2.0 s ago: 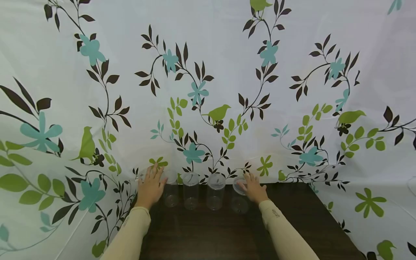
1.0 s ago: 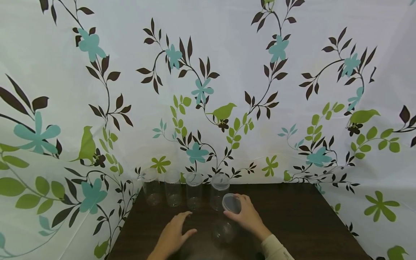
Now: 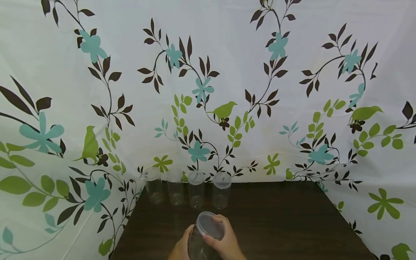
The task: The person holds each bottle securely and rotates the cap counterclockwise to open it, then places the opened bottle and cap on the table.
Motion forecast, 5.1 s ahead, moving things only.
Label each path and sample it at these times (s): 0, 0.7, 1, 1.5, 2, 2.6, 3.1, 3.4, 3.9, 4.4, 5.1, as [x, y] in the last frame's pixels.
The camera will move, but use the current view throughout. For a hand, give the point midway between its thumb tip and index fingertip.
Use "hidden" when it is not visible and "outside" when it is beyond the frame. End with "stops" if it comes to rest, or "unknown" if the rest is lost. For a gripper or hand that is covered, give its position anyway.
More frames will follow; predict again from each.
round translucent plastic lid: [211, 226] [214, 229] [212, 228] [212, 227] [209, 225] [211, 223] [212, 227] [213, 223] [206, 217] [209, 219] [215, 220]
left hand: [197, 249] [200, 248] [199, 248] [206, 244] unknown
right hand: [206, 232] [212, 238] [211, 237] [212, 236] [212, 227] [209, 226] [213, 228] [216, 221] [214, 222] [210, 223] [219, 218]

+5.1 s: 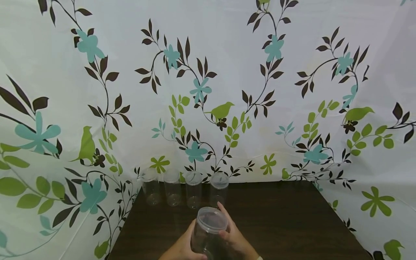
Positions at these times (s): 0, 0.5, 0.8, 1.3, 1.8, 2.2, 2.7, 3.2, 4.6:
wide clear plastic jar: [207, 238] [201, 232] [202, 235] [204, 236] [199, 232] [205, 235] [205, 234] [199, 231] [199, 232]
round translucent plastic lid: [213, 219] [205, 214] [207, 217] [209, 217] [204, 213] [211, 216] [210, 215] [204, 212] [203, 214]
left hand: [202, 237] [195, 234] [196, 235] [199, 236] [194, 232] [199, 235] [199, 234] [193, 231] [192, 233]

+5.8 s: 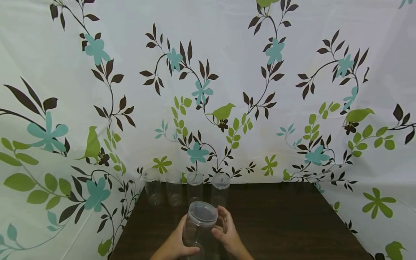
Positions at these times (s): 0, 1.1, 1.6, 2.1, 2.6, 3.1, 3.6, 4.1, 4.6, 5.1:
wide clear plastic jar: [198, 232] [204, 237] [197, 233] [198, 233] [203, 236] stops
round translucent plastic lid: [203, 213] [209, 219] [201, 214] [202, 214] [208, 218] [203, 216] [206, 217] [206, 219] [209, 220] [205, 219]

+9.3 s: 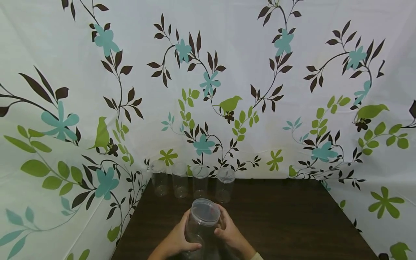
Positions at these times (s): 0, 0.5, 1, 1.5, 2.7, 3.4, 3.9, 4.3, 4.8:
wide clear plastic jar: [201, 228] [205, 232] [198, 226] [204, 230] [204, 230] [203, 231] [187, 226] [168, 214] [152, 213]
round translucent plastic lid: [205, 210] [211, 214] [203, 208] [210, 213] [210, 213] [212, 210] [228, 200] [235, 199] [236, 199]
left hand: [196, 229] [200, 231] [193, 227] [198, 230] [199, 230] [198, 231] [182, 226] [161, 218] [142, 220]
right hand: [212, 218] [214, 216] [213, 218] [210, 218] [209, 218] [214, 210] [230, 200] [237, 199] [240, 197]

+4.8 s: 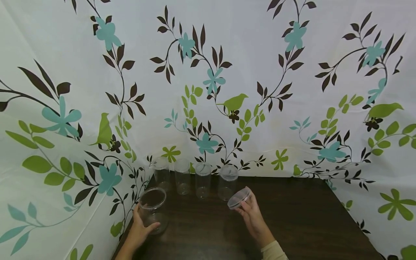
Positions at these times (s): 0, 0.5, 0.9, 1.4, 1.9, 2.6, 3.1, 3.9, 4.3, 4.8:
round translucent plastic lid: [239, 199] [248, 189] [251, 188] [248, 189] [248, 193] [252, 196] stops
narrower clear plastic jar with lid: [228, 183] [228, 183] [228, 183] [228, 183] [228, 183] [227, 182] [230, 183] [224, 210] [211, 228] [213, 228]
left hand: [144, 217] [143, 217] [143, 216] [143, 217] [143, 218] [144, 219] [142, 219] [186, 230] [207, 211] [211, 213]
right hand: [243, 197] [252, 188] [252, 186] [251, 192] [250, 195] [230, 187] [230, 190] [223, 214] [213, 227] [211, 230]

